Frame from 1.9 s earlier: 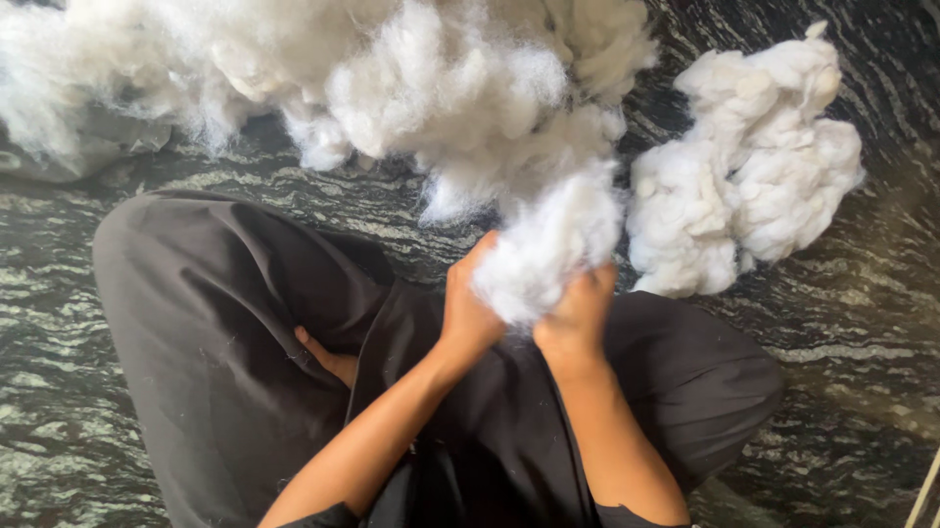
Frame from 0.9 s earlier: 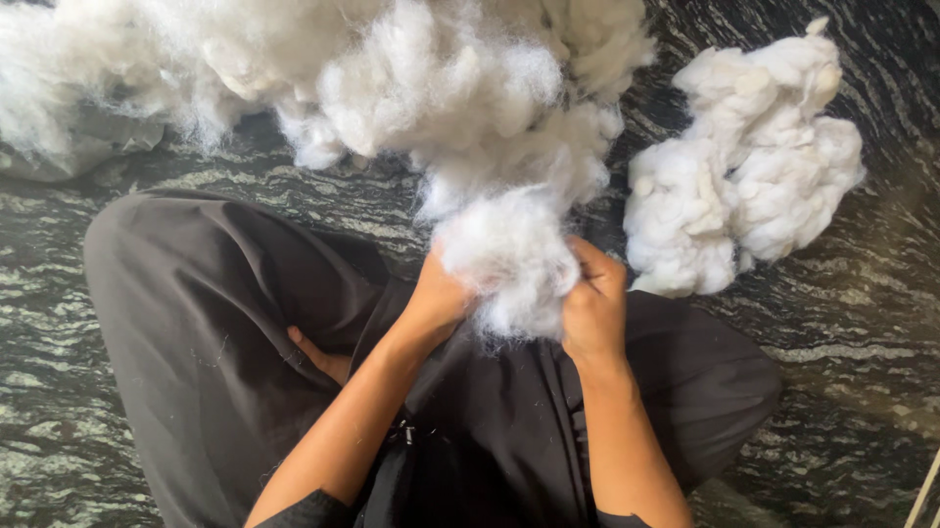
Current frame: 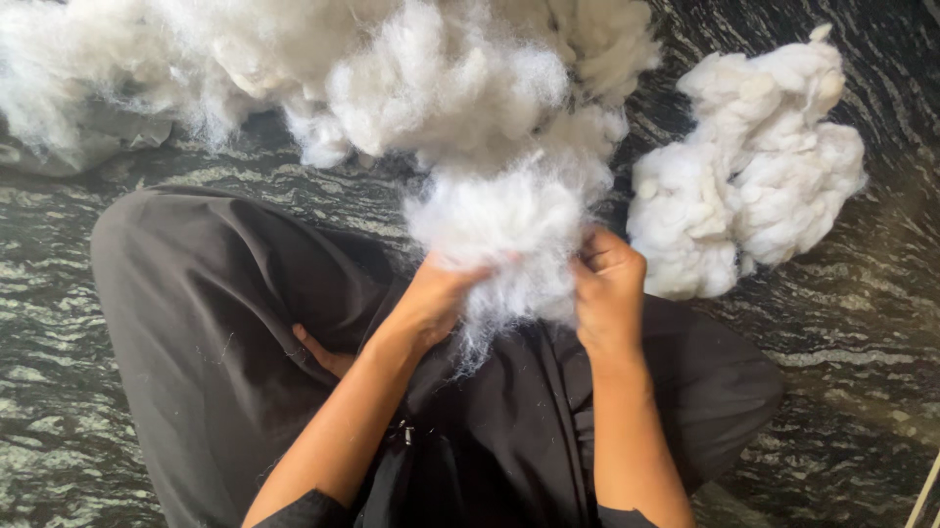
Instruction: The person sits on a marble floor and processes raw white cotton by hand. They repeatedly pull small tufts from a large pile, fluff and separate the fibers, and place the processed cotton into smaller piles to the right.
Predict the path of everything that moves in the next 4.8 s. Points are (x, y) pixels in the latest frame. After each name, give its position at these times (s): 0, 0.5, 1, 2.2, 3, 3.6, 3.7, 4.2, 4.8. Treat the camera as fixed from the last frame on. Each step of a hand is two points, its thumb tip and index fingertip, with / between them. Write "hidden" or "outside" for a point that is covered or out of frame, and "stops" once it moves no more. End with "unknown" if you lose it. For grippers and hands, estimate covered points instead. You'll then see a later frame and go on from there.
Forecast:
fluffy white cotton tuft: (499, 238) (420, 200) (487, 255) (486, 241) (486, 240) (490, 237) (488, 238) (492, 251) (476, 229)
left hand: (496, 262)/(503, 241) (442, 208)/(436, 187) (496, 259)/(498, 230) (464, 257)/(474, 235) (480, 254)/(474, 225) (481, 258)/(482, 231) (485, 260)/(486, 235) (490, 251)/(490, 219) (482, 258)/(482, 230)
right hand: (558, 254)/(558, 238) (570, 279)/(555, 252) (536, 268)/(533, 274) (538, 258)/(539, 234) (537, 247)/(541, 231) (544, 245)/(545, 223) (538, 253)/(532, 231) (520, 267)/(510, 242) (512, 272)/(514, 249)

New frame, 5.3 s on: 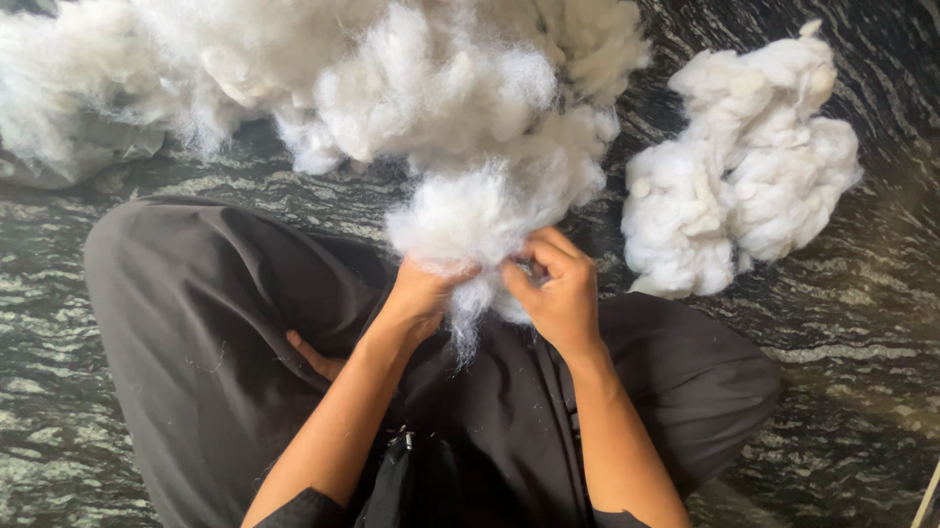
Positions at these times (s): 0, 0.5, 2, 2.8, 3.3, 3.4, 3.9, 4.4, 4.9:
fluffy white cotton tuft: (463, 230) (450, 235) (509, 72) stops
large pile of fluffed cotton: (344, 84) (344, 84) (346, 70) (356, 57) (352, 49) stops
round dense cotton clump: (676, 217) (676, 217) (676, 217) (676, 217) (676, 217) (666, 222) (635, 222) (710, 210) (811, 218)
left hand: (477, 264)/(470, 226) (422, 247)/(444, 235) (457, 242)/(439, 185) (408, 204)/(412, 146) (634, 248)/(628, 217) (647, 268)/(645, 233) (658, 224)/(623, 165) (738, 218)/(706, 163) (679, 261)/(671, 190)
right hand: (510, 260)/(515, 252) (631, 221)/(632, 205) (482, 222)/(489, 175) (509, 223)/(574, 146) (703, 247)/(754, 206) (665, 266)/(702, 212) (650, 268)/(703, 217) (735, 225)/(763, 194) (843, 253)/(820, 222)

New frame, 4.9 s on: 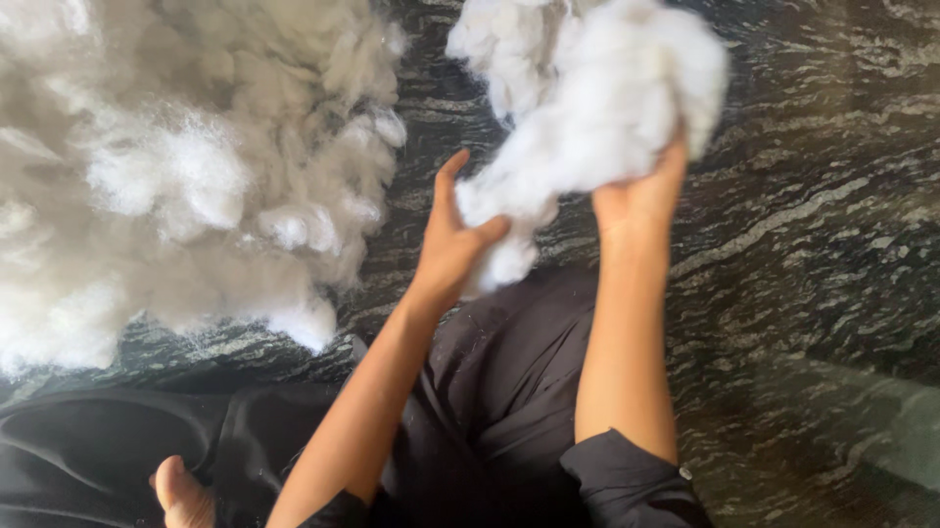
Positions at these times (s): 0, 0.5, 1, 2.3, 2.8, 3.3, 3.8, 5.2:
round dense cotton clump: (624, 95) (634, 75) (581, 100) (461, 234) stops
elongated white cotton piece: (502, 220) (409, 236) (363, 240) (324, 320) (388, 275) (383, 287) (362, 288) (363, 260)
left hand: (502, 224)/(466, 152) (378, 271)/(387, 219) (381, 298)/(353, 230) (316, 332)/(280, 285) (350, 358)/(348, 351) (344, 321)/(323, 277) (349, 322)/(313, 271) (346, 299)/(324, 268)
right hand: (675, 115)/(651, 86) (598, 126)/(672, 52) (507, 186)/(556, 102) (393, 275)/(389, 201) (430, 233)/(402, 218) (410, 270)/(396, 219) (386, 284)/(365, 259) (423, 215)/(394, 197)

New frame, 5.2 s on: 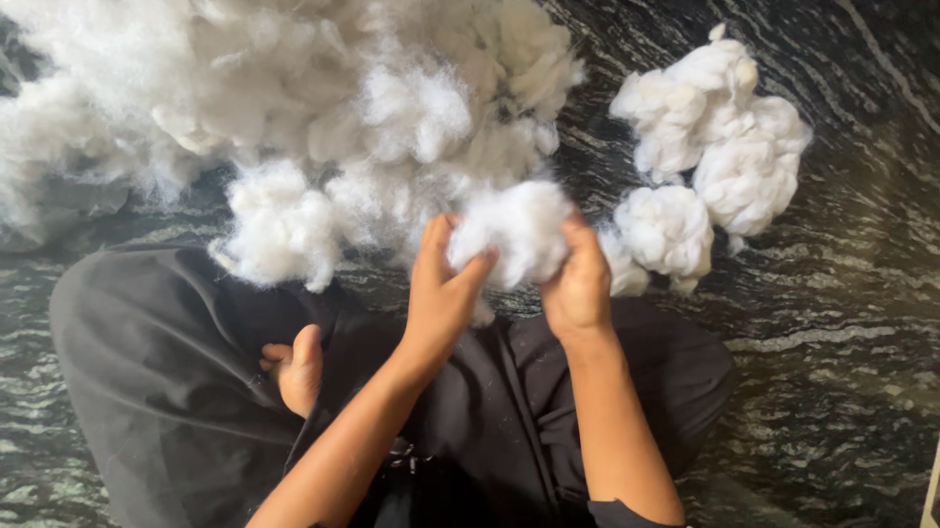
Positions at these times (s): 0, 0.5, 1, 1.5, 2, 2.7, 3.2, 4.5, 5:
elongated white cotton piece: (511, 235) (473, 263) (470, 243) (534, 250) (562, 232) (490, 223) (497, 266) (486, 234) (502, 252)
left hand: (495, 258)/(480, 227) (463, 232)/(463, 213) (447, 226)/(465, 209) (516, 270)/(532, 250) (524, 273)/(514, 211) (483, 241)/(481, 201) (490, 267)/(493, 225) (470, 261)/(477, 223) (459, 303)/(456, 273)
right hand: (577, 219)/(550, 197) (481, 296)/(495, 292) (500, 270)/(509, 220) (554, 216)/(565, 204) (626, 216)/(597, 191) (524, 261)/(524, 234) (626, 201)/(632, 188) (487, 242)/(486, 222) (532, 251)/(548, 204)

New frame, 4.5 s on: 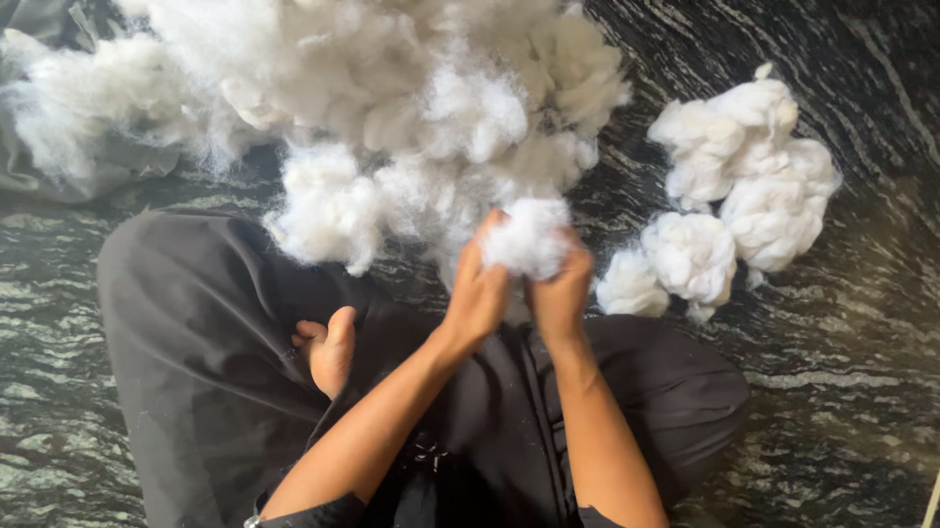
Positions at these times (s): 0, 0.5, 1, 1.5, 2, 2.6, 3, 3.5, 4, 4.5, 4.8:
round dense cotton clump: (689, 257) (689, 257) (689, 257) (689, 257) (689, 257) (689, 257) (671, 265) (623, 268) (691, 253) stops
elongated white cotton piece: (526, 239) (542, 258) (517, 285) (302, 215) hidden hidden hidden hidden hidden hidden hidden
small white cotton clump: (630, 286) (630, 286) (630, 286) (630, 286) (630, 286) (639, 279) (640, 260) (541, 222) (540, 249) (584, 386) (566, 272)
left hand: (507, 263)/(518, 227) (495, 303)/(495, 272) (506, 274)/(502, 291) (316, 237)/(332, 215) (332, 178)/(316, 147) (463, 197)/(467, 190) (542, 268)/(543, 249) (518, 230)/(524, 196) (515, 264)/(516, 218) (549, 366)/(564, 354) (535, 284)/(533, 251)
right hand: (525, 247)/(527, 227) (571, 261)/(591, 218) (507, 274)/(518, 257) (555, 157)/(604, 103) (546, 183)/(552, 150) (622, 295)/(643, 259) (654, 261)/(665, 240) (592, 270)/(595, 263) (537, 294)/(556, 241) (680, 243)/(669, 224) (584, 263)/(575, 240)

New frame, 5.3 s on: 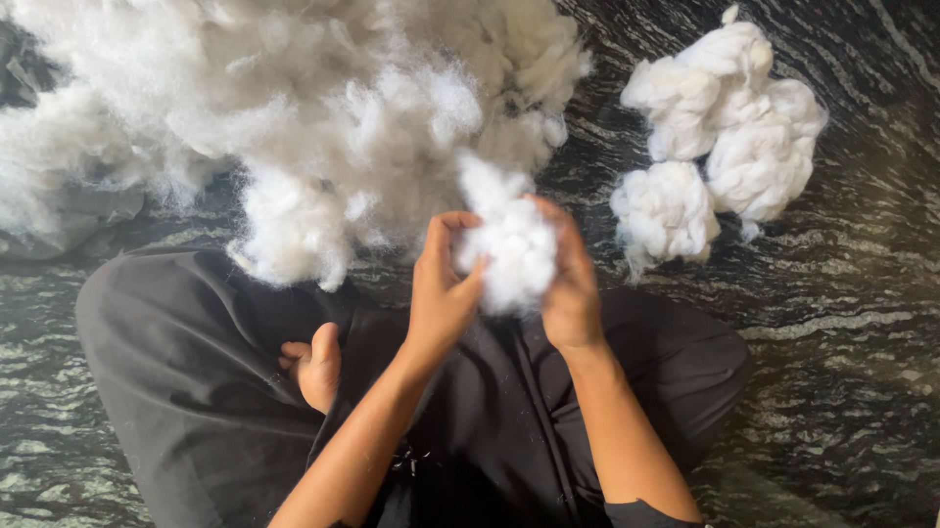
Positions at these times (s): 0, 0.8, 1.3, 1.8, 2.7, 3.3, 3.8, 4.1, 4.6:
small white cotton clump: (508, 242) (526, 234) (484, 250) (498, 270) (520, 266) (540, 266) (538, 308) (537, 267) (521, 324)
left hand: (491, 256)/(476, 226) (472, 226)/(475, 207) (469, 255)/(486, 216) (492, 241)/(494, 247) (508, 235)/(503, 258) (504, 259)/(489, 255) (514, 300)/(509, 275) (517, 266)/(499, 225) (501, 301)/(517, 275)
right hand: (537, 266)/(535, 209) (584, 249)/(581, 226) (546, 256)/(536, 218) (498, 267)/(505, 258) (512, 257)/(511, 248) (597, 206)/(599, 195) (569, 211)/(573, 202) (554, 236)/(552, 224) (620, 184)/(621, 177)

